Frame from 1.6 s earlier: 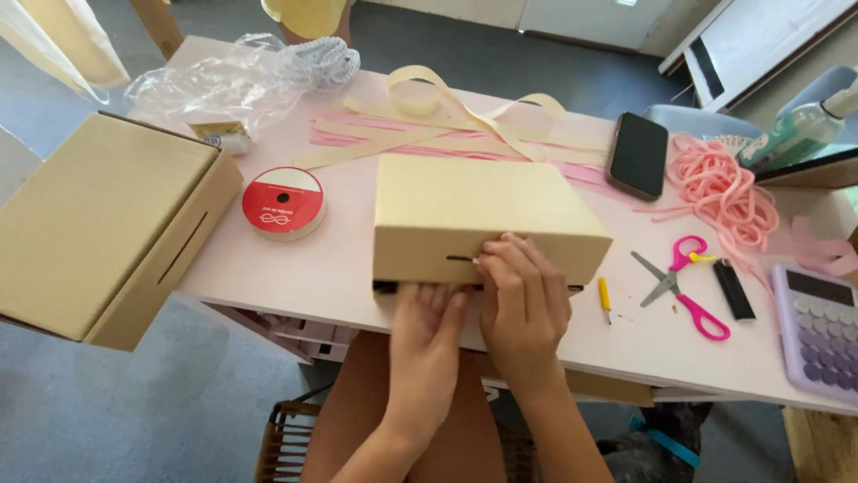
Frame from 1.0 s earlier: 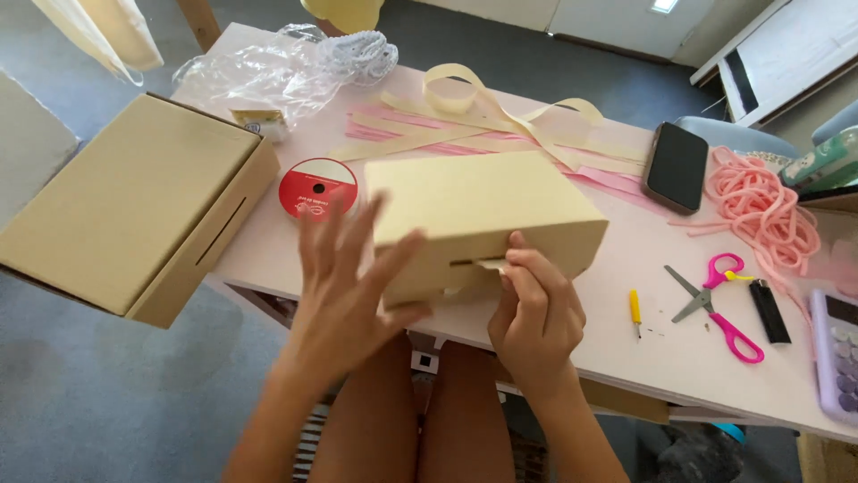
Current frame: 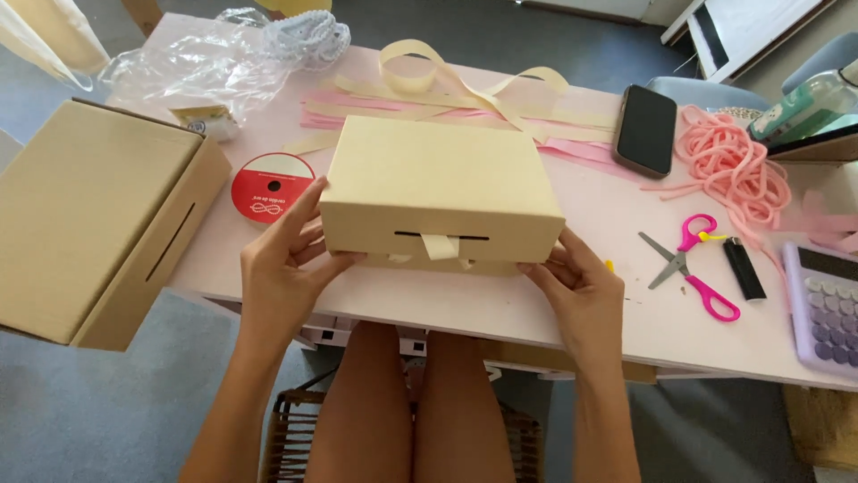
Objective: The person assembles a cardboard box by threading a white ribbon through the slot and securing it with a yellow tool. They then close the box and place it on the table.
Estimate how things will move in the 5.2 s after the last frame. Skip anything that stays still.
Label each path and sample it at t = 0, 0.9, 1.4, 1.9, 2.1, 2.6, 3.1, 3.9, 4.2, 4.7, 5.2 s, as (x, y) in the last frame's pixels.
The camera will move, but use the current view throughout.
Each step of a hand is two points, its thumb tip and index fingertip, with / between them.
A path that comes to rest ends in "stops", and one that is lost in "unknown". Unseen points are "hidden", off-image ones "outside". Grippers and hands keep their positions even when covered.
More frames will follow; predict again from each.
cardboard box with ribbon handle: (440, 192) (439, 196) (443, 202) (448, 210) (448, 214) (450, 215) (453, 218) (458, 241) (457, 250) (457, 250) (474, 260)
cream ribbon handle: (440, 247) (440, 247) (421, 277) (429, 298) (425, 318) (438, 340) (467, 316) (465, 351) (459, 383) (434, 346) (516, 145)
left hand: (361, 259)/(313, 180) (358, 259)/(333, 195) (472, 259)/(506, 194) (488, 267)/(517, 207) (482, 272)/(514, 216) (478, 282)/(511, 226) (478, 280)/(510, 223) (483, 307)/(519, 247) (476, 307)/(496, 254) (280, 360)/(279, 331) (350, 382)/(308, 327)
right hand: (522, 266)/(551, 214) (521, 276)/(544, 224) (448, 270)/(435, 271) (453, 309)/(443, 310) (443, 341)/(433, 340) (452, 364)/(443, 366) (389, 330)/(404, 355) (384, 387)/(411, 388) (469, 411)/(520, 372) (419, 391)/(455, 351) (510, 146)/(510, 118)

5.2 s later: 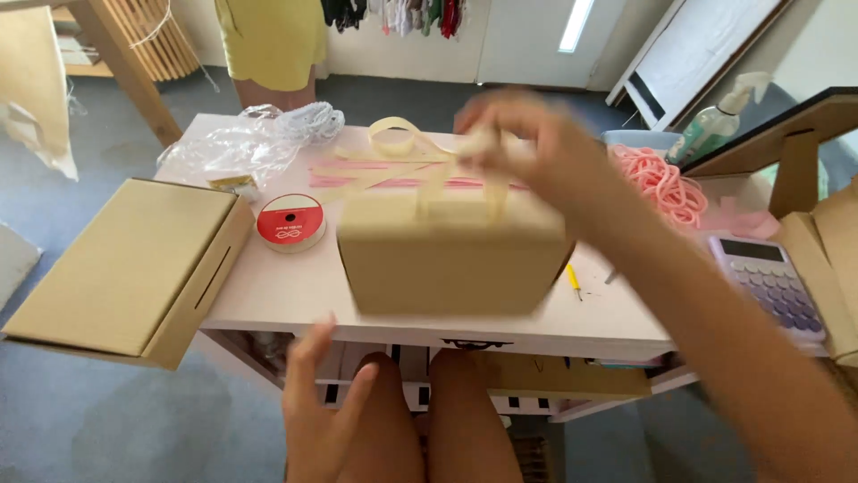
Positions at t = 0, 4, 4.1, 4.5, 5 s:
plain slotted cardboard box: (134, 272) (119, 372) (325, 368) (433, 397) (425, 463)
left hand: (366, 366)/(331, 321) outside outside/(197, 462) (417, 463)/(410, 395) (436, 419)/(410, 375)
right hand: (461, 160)/(460, 146) (624, 336)/(587, 343) (538, 340)/(518, 338) (486, 399)/(507, 341) (468, 450)/(485, 397)

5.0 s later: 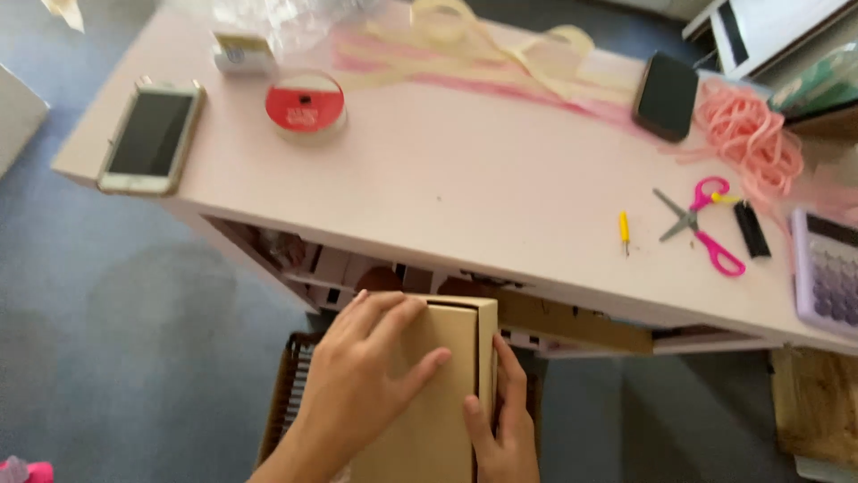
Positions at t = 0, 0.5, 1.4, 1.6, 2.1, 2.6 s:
plain slotted cardboard box: (422, 389) (409, 399) (393, 395) (387, 391) (329, 394) (407, 244)
left hand: (443, 352)/(422, 301) (420, 349)/(399, 338) (408, 345)/(396, 317) (327, 332)/(328, 300) (275, 426)/(196, 350) (201, 331)/(216, 280)
right hand: (472, 387)/(496, 335) (465, 371)/(458, 335) (444, 346)/(437, 323) (456, 342)/(451, 341) (400, 375)/(423, 306) (540, 37)/(505, 36)

